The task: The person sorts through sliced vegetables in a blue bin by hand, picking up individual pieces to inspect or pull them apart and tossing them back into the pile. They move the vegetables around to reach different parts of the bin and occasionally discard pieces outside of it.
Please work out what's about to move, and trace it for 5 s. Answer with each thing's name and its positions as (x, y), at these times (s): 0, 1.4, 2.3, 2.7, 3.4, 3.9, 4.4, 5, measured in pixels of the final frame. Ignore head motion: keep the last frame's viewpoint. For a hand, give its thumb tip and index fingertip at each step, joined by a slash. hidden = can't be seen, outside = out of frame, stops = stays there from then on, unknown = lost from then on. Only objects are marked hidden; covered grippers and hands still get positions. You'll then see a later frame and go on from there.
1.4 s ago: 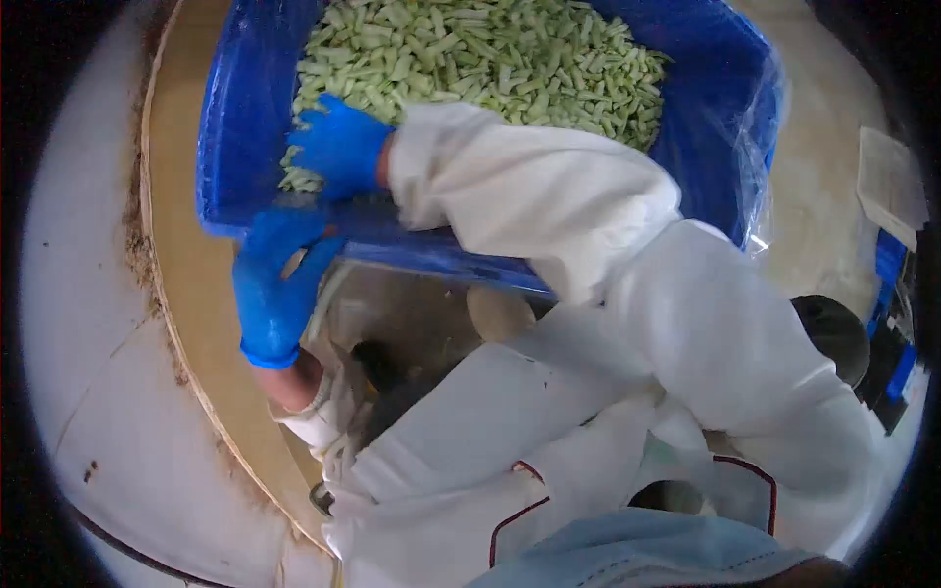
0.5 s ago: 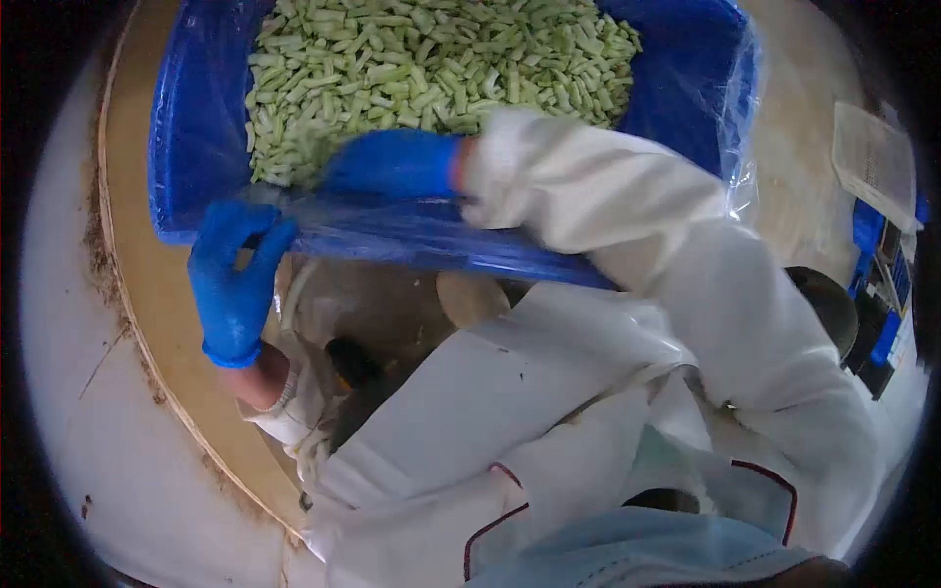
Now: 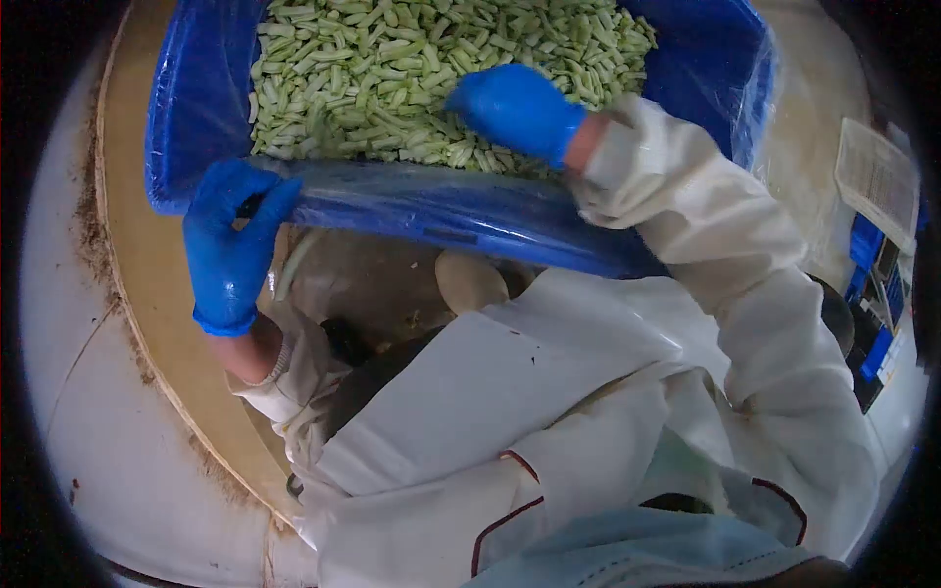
left hand: (289, 190)/(275, 189) (311, 102)/(284, 71) (292, 114)/(270, 97) (292, 117)/(269, 104) (287, 124)/(266, 132) (287, 116)/(266, 125) stops
right hand: (476, 117)/(467, 107) (556, 64)/(534, 40) (575, 169)/(565, 153) (532, 84)/(508, 68) (506, 104)/(488, 89) (380, 124)/(356, 114) (612, 127)/(596, 117) (605, 21)/(603, 18)

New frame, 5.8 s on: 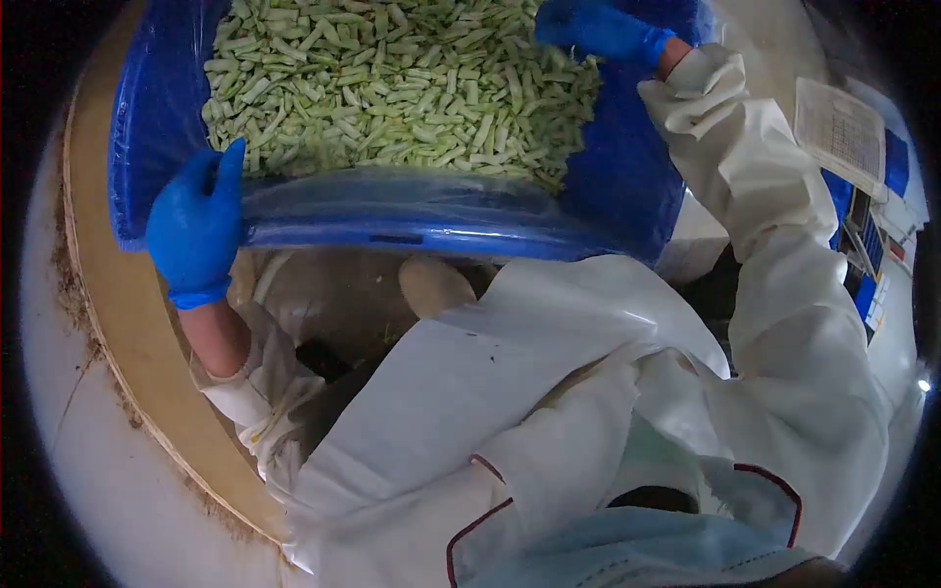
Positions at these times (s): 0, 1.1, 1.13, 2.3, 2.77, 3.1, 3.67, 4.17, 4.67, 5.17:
left hand: (237, 150)/(219, 155) (412, 270)/(420, 251) (409, 278)/(420, 256) (169, 168)/(175, 179) (167, 166)/(177, 188) (166, 167)/(177, 195) (167, 166)/(180, 194) (169, 164)/(183, 182) unknown
right hand: (548, 48)/(533, 37) (490, 276)/(479, 280) (493, 285)/(481, 290) (542, 110)/(514, 102) (257, 133)/(235, 103) (290, 37)/(277, 12) (453, 73)/(441, 48) (522, 70)/(499, 45) unknown

